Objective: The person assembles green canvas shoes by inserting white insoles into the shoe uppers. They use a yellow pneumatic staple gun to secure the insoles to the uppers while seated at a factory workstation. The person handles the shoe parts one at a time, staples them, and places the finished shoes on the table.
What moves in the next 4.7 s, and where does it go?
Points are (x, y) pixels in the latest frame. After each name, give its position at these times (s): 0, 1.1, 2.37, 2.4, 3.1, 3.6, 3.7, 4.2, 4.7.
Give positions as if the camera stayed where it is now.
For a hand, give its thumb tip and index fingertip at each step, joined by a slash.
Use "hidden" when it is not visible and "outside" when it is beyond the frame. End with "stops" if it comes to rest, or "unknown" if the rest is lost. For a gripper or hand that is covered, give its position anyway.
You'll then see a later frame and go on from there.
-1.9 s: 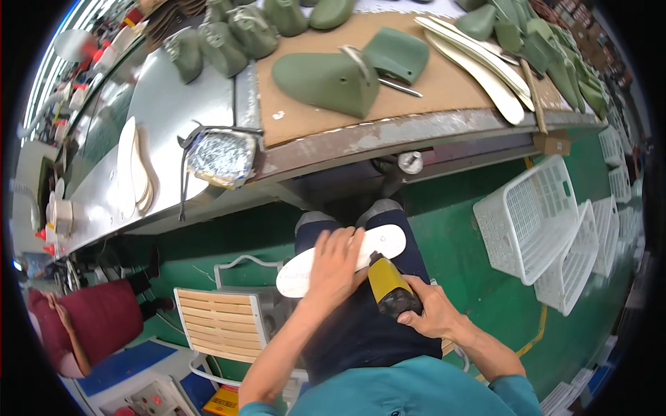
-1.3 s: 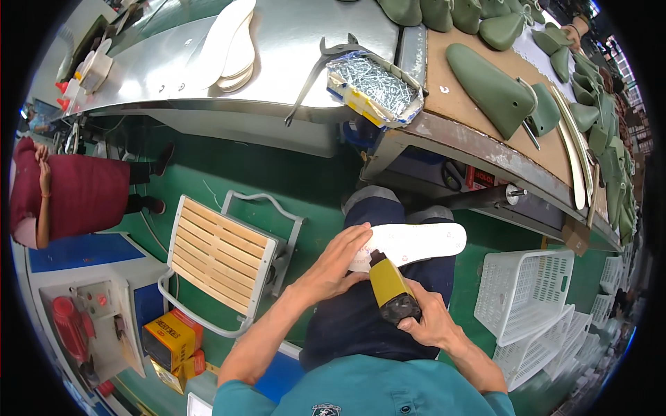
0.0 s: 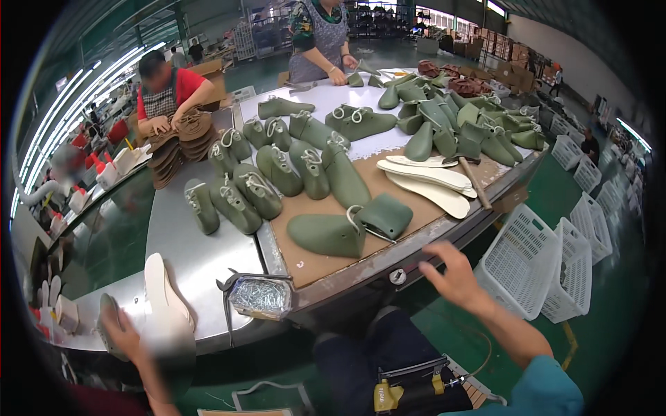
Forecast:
green shoe last: (112, 326) (125, 318) stops
green two-piece shoe last with cord: (349, 229) (360, 230) (360, 246) stops
metal pin: (381, 236) hidden (397, 209) (398, 209) (402, 226) (395, 204) (393, 212) (385, 217) (380, 212)
left hand: (119, 311)/(106, 303) (383, 242)/(382, 206) (384, 247)/(370, 228) stops
right hand: (422, 270)/(426, 250) (392, 234)/(390, 207) (402, 211)/(405, 208) (402, 212)/(406, 209) (411, 227)/(416, 226) (400, 213)/(408, 215) (398, 220)/(405, 220) (384, 223)/(395, 220) (394, 212)/(389, 208)

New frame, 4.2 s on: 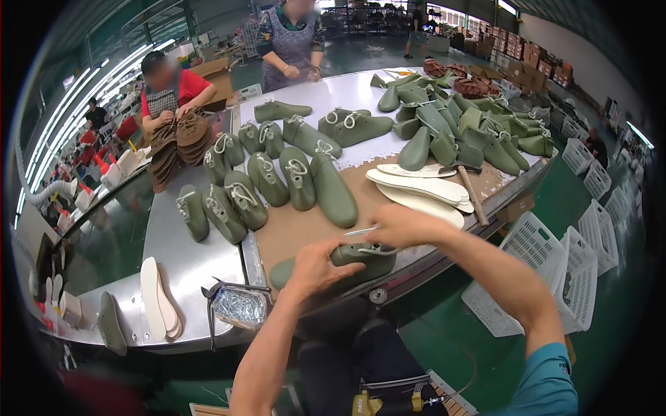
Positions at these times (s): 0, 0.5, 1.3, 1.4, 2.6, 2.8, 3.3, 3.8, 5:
green two-piece shoe last with cord: (336, 266) (332, 266) (333, 268) (336, 267) (342, 265) (341, 265) (338, 266) (325, 255) (312, 251)
white insole with red print: (418, 185) (418, 185) (418, 185) (418, 185) (418, 184) (413, 180) (393, 200) (411, 190) (422, 187)
green shoe last: (332, 188) (332, 188) (332, 188) (332, 188) (332, 188) (332, 188) (332, 188) (332, 188) (340, 176)
left hand: (360, 268)/(349, 247) (360, 266)/(347, 244) (357, 267)/(347, 247) (356, 267)/(346, 247) (355, 278)/(346, 247) (351, 278)/(345, 246) (356, 275)/(346, 246) (315, 268)/(323, 237) (353, 188)/(327, 167)
right hand: (359, 239)/(374, 234) (368, 229)/(364, 224) (342, 247)/(347, 212) (339, 249)/(345, 211) (434, 213)/(435, 208) (441, 189)/(436, 179) (404, 219)/(404, 207) (427, 208)/(413, 202) (435, 219)/(413, 211)

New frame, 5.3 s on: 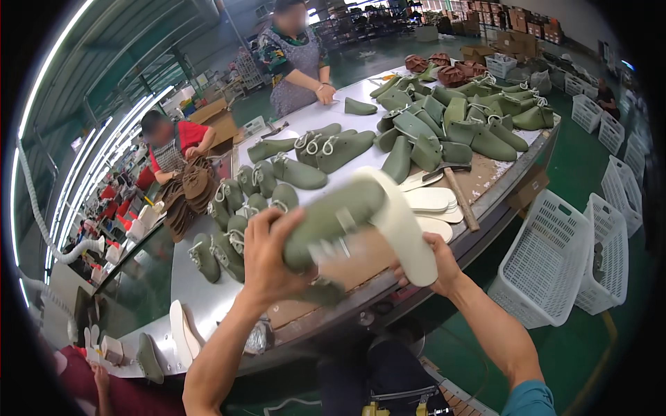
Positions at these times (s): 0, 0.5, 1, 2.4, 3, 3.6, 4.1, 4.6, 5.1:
yellow pneumatic staple gun: (400, 407) (400, 407) (400, 407) (385, 406) (349, 412) outside (389, 414) (390, 414) outside
white insole with red print: (401, 224) (292, 373) (335, 383) (343, 382) (330, 384) (330, 385) (160, 387) hidden hidden
green shoe last: (331, 222) (304, 389) (376, 366) (358, 367) (336, 371) (232, 378) (153, 365) (153, 361) (137, 352)
white insole: (182, 333) (182, 333) (182, 333) (182, 333) (182, 333) (182, 333) (182, 333) (182, 333) (153, 332)
left hand: (311, 262)/(299, 215) (322, 404)/(325, 385) (373, 388)/(357, 364) (374, 391)/(369, 364) (338, 403)/(321, 380) (364, 383)/(353, 361) (153, 375)/(140, 366) (173, 355)/(159, 355) (184, 343)/(167, 337)
right hand: (421, 233)/(390, 250) (359, 378)/(332, 362) (392, 386)/(394, 373) outside/(396, 396) outside/(361, 404) outside/(389, 407) outside/(403, 400) outside/(397, 403) (351, 292)/(355, 269)

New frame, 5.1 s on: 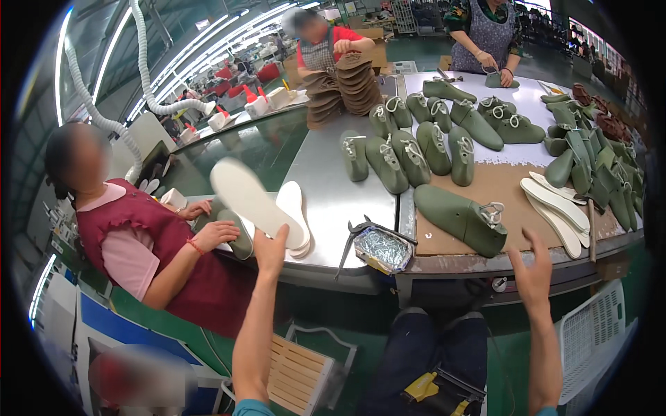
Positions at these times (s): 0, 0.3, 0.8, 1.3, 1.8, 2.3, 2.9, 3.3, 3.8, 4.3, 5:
green two-piece shoe last with cord: (462, 218) (456, 217) (460, 226) (475, 229) (485, 256) (482, 274) (487, 289) (487, 292) (487, 296) (487, 295) (473, 232)
white insole: (255, 202) (290, 197) (320, 207) (315, 191) (315, 189) (319, 193) (358, 228) (359, 223) (359, 221) (371, 235) (361, 224)
left hand: (287, 227)/(267, 214) (294, 218)/(278, 203) (325, 223)/(301, 220) (316, 206)/(299, 207) (318, 209)/(294, 203) (316, 213)/(295, 204) (359, 240)/(336, 230) (359, 242)/(339, 228) (345, 227)/(333, 217) (368, 233)/(351, 219) (364, 226)/(344, 207)
right hand: (510, 253)/(521, 234) (473, 220)/(477, 209) (469, 243)/(473, 227) (488, 234)/(478, 233) (502, 278)/(484, 269) (499, 297)/(482, 287) (502, 312)/(485, 299) unknown

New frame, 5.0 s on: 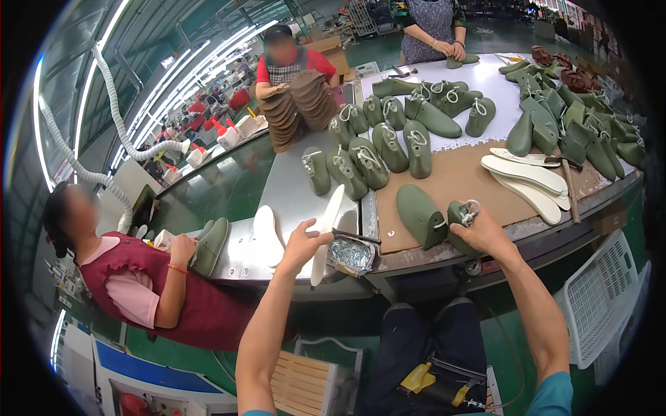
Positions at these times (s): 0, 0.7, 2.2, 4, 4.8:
white insole: (327, 234) (349, 228) (407, 252) (341, 247) (341, 247)
white insole: hidden (346, 230) (309, 252) (302, 221) (302, 221)
left hand: (330, 236)/(313, 221) (351, 247)/(344, 229) (330, 285)/(349, 264) (478, 225)/(473, 207) (478, 224)/(474, 200)
right hand: (453, 229)/(460, 206) (363, 296)/(364, 262) (444, 292)/(436, 277) (487, 205)/(488, 196) (495, 196)/(489, 196)

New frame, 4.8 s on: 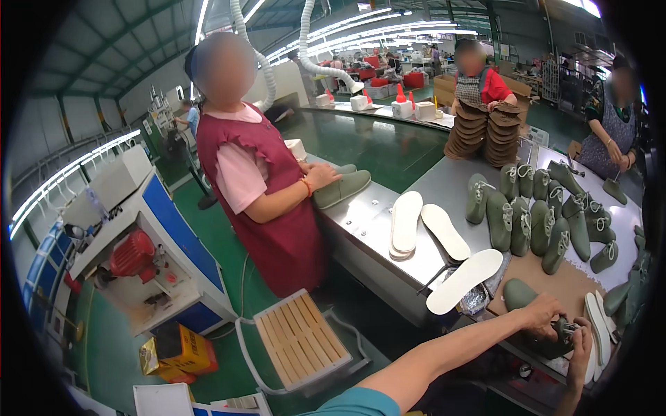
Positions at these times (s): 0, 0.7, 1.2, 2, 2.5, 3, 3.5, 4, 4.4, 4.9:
green two-piece shoe last with cord: (539, 317) (536, 317) (535, 324) (529, 322) (529, 325) (528, 320) (526, 327) (522, 341) (487, 380) (426, 412)
left hand: (550, 340)/(562, 320) (534, 335)/(551, 312) (533, 339)/(547, 313) (530, 342)/(540, 321) (532, 341)/(541, 319) (527, 342)/(535, 318) (510, 342)/(535, 306) (502, 348)/(537, 318) (471, 381)/(506, 368) (408, 405)/(454, 405)
right hand: (579, 329)/(573, 326) (556, 346)/(566, 323) (553, 342)/(563, 327) (546, 339)/(555, 329) (581, 323)/(585, 319) (547, 301)/(560, 286) (546, 330)/(553, 320) (555, 331)/(534, 326) (504, 381)/(502, 366) outside/(445, 403)

